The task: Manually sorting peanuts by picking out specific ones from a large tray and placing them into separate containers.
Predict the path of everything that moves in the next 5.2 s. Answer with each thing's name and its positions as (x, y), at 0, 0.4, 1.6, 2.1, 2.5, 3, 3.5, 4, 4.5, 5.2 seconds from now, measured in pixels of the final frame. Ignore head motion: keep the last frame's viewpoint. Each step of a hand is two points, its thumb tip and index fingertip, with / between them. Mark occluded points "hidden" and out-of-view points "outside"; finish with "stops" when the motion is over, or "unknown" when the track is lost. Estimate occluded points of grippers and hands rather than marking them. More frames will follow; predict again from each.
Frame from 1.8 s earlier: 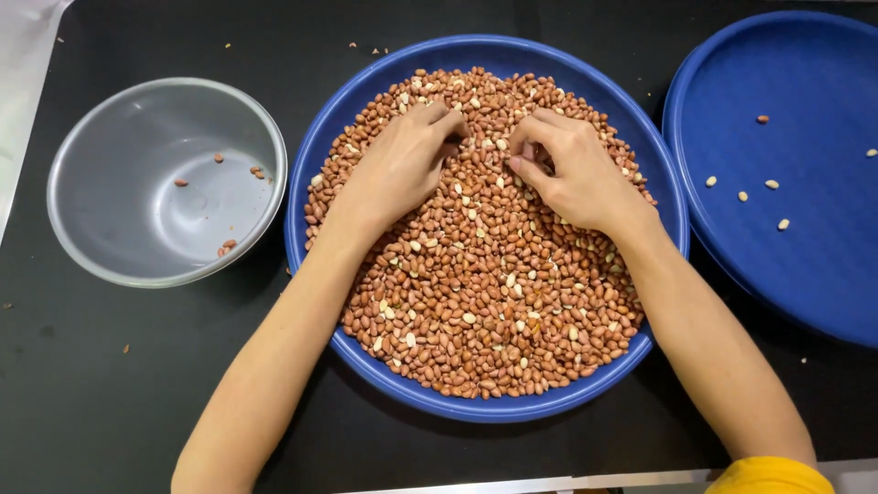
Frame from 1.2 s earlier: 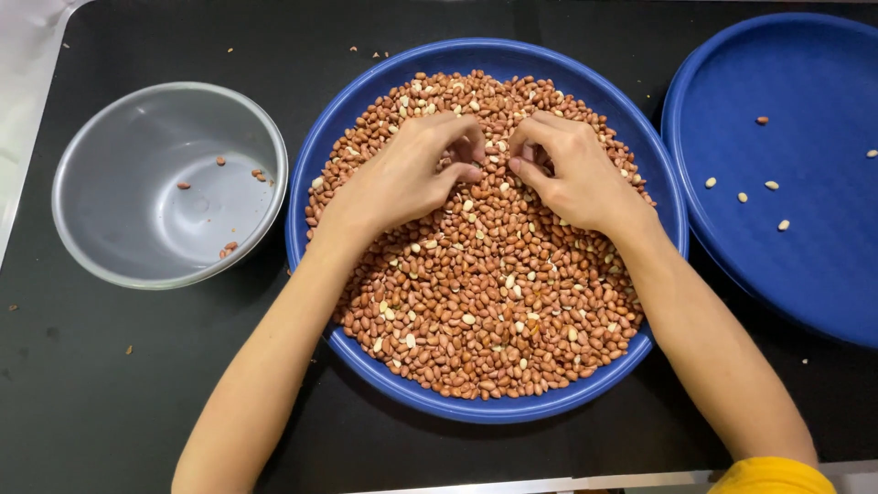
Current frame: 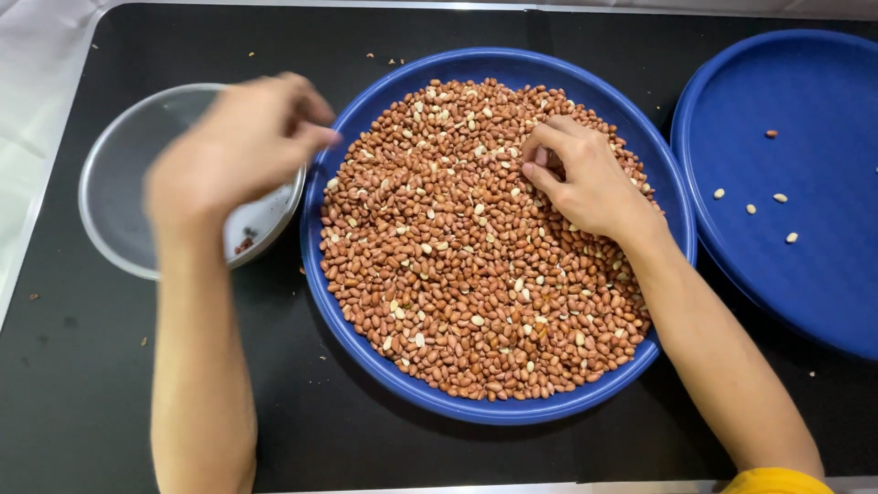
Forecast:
left hand: (330, 139)/(324, 131) (425, 163)/(385, 149) (469, 217)/(488, 226) (442, 237)/(500, 211) (455, 225)/(501, 217) (491, 254)/(501, 243) (495, 237)/(504, 230) (476, 214)/(484, 215) (524, 181)/(498, 195) (478, 162)/(475, 118)
right hand: (525, 165)/(531, 170) (530, 159)/(548, 141) (561, 220)/(511, 210) (579, 205)/(516, 209) (553, 216)/(514, 203) (560, 206)/(519, 198) (555, 211)/(518, 194) (552, 217)/(514, 190) (514, 203)/(524, 181) (689, 113)/(697, 106)

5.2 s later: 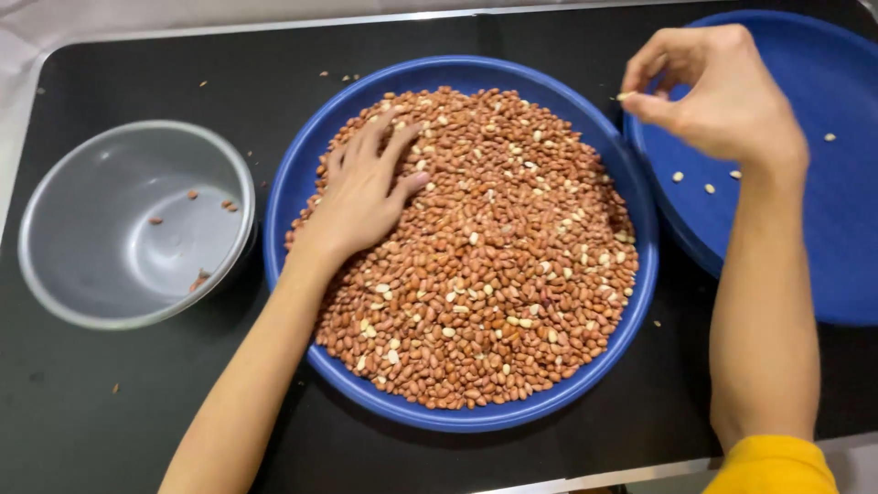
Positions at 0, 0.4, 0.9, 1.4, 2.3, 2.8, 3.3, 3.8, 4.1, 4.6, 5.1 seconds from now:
pale skinless peanut: (623, 96) (684, 127) (732, 161) stops
left hand: (425, 173)/(419, 128) (417, 170)/(422, 146) (405, 164)/(403, 132) (419, 171)/(424, 158) (422, 213)/(439, 190) (391, 247)/(447, 221) (420, 227)/(430, 230) (408, 218)/(425, 193) (408, 220)/(419, 208) (385, 211)/(405, 209) (405, 260)/(438, 210)
right hand: (623, 102)/(629, 95) (687, 127)/(689, 84) (546, 139)/(506, 105) (536, 172)/(476, 152) (505, 197)/(471, 220) (487, 234)/(502, 243) (490, 237)/(479, 214) (523, 182)/(480, 173) (495, 170)/(495, 171) (496, 170)/(486, 164) (506, 173)/(499, 177)

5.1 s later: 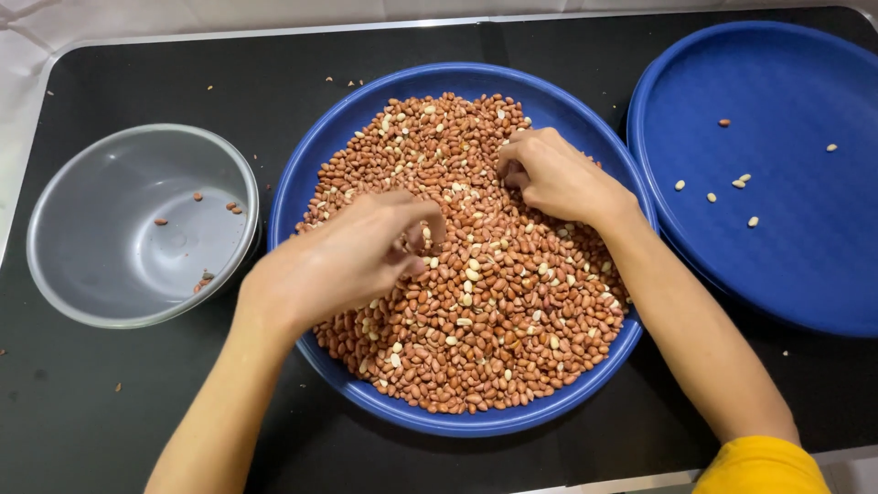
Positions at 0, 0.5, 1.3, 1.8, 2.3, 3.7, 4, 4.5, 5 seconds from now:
left hand: (414, 265)/(447, 216) (423, 270)/(448, 260) (434, 261)/(459, 227) (446, 261)/(476, 226) (451, 261)/(481, 234) (467, 246)/(482, 247) (439, 284)/(459, 281) (438, 281)/(485, 266) (473, 217)/(482, 205)
right hand: (515, 181)/(507, 184) (511, 180)/(506, 185) (488, 187)/(492, 186) (493, 194)/(482, 196) (488, 201)/(481, 203) (523, 200)/(477, 198) (520, 208)/(469, 191) (519, 204)/(474, 191) (486, 214)/(480, 209)

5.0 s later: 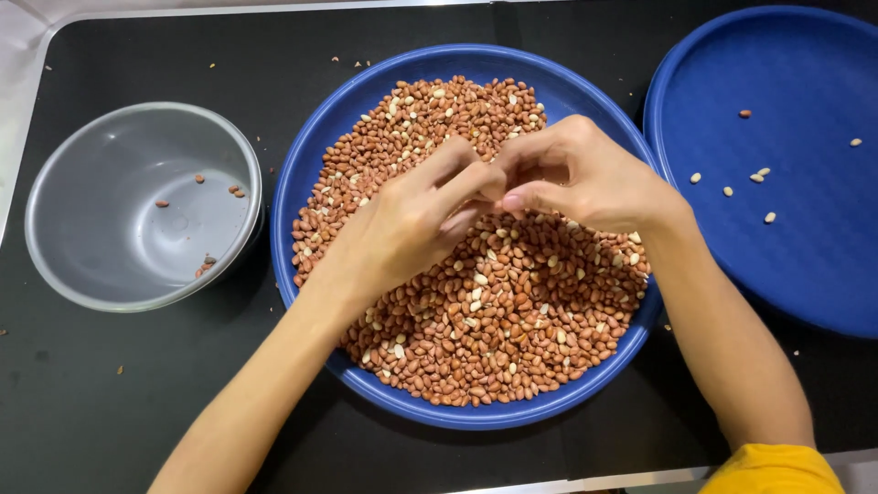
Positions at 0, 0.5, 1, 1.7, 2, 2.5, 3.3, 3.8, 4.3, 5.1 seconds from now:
left hand: (484, 206)/(494, 194) (498, 279)/(485, 280) (457, 216)/(488, 211) (452, 196)/(479, 185) (454, 182)/(477, 156) (465, 212)/(493, 172) (177, 156)/(202, 168) (332, 151)/(336, 118) (414, 168)/(407, 129) (434, 177)/(440, 172)
right hand: (498, 204)/(491, 198) (576, 167)/(552, 176) (718, 131)/(701, 140) (609, 210)/(543, 183) (510, 256)/(504, 240) (533, 235)/(535, 230) (522, 219)/(528, 231) (529, 217)/(520, 221) (519, 183)/(515, 177) (537, 131)/(544, 139)

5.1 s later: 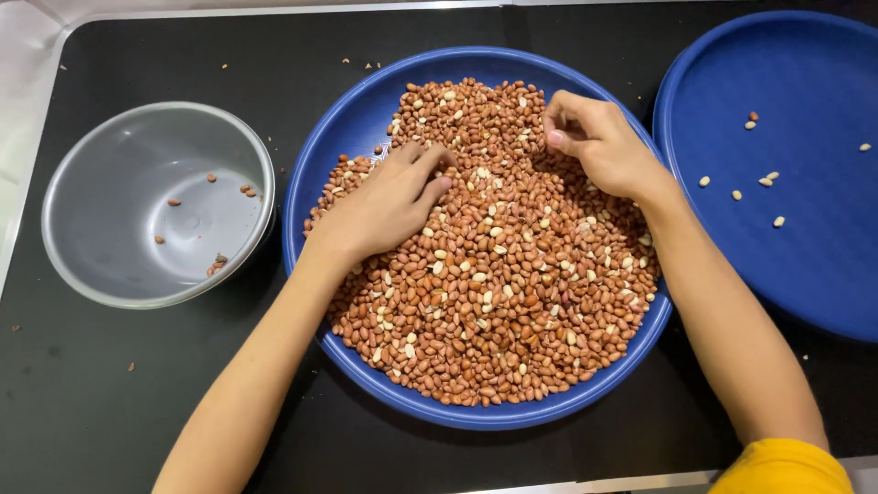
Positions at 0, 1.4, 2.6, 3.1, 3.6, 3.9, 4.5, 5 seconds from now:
reddish peanut: hidden hidden hidden (502, 199) (515, 179) (587, 173) (714, 162) (770, 195)
left hand: (446, 178)/(452, 173) (490, 188)/(505, 183) (486, 190)/(478, 182) (489, 191)/(496, 185) (478, 193)/(499, 179) (480, 193)/(492, 184) (484, 192)/(487, 188) (484, 185)/(490, 182)
right hand: (548, 134)/(555, 142) (542, 159)/(536, 153) (505, 217)/(502, 212) (502, 205)/(500, 195) (523, 178)/(514, 169) (606, 129)/(609, 114) (672, 110)/(667, 92) (591, 216)/(552, 160)

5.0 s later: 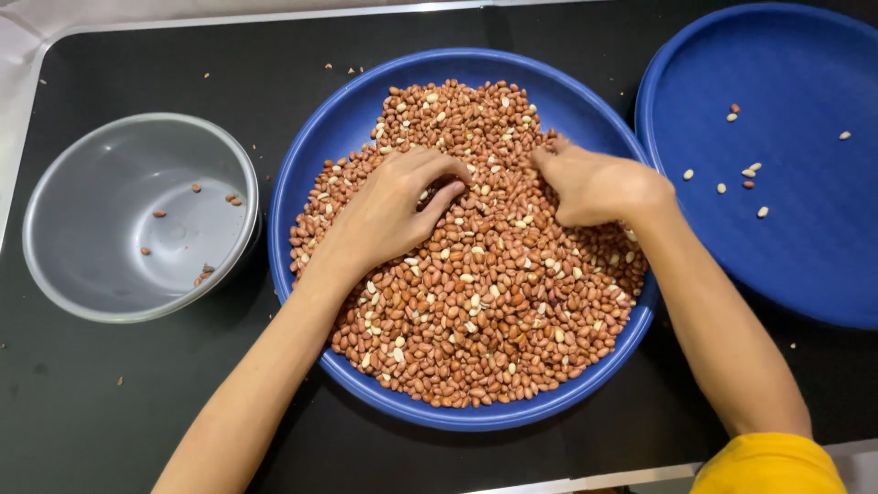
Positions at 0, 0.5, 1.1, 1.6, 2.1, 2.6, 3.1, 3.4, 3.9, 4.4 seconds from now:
left hand: (464, 186)/(471, 182) (457, 186)/(471, 179) (458, 187)/(465, 185) (456, 188)/(464, 185) (458, 187)/(459, 183) (495, 201)/(493, 182) (479, 241)/(511, 222) (453, 251)/(464, 243) (388, 226)/(395, 231) (268, 178)/(242, 197)
right hand: (575, 213)/(535, 158) (546, 211)/(467, 189) (538, 206)/(478, 181) (509, 255)/(509, 258) (502, 240)/(493, 245) (490, 182)/(498, 175) (515, 238)/(522, 233) (516, 251)/(513, 250) (522, 261)/(515, 257) (518, 262)/(514, 260)

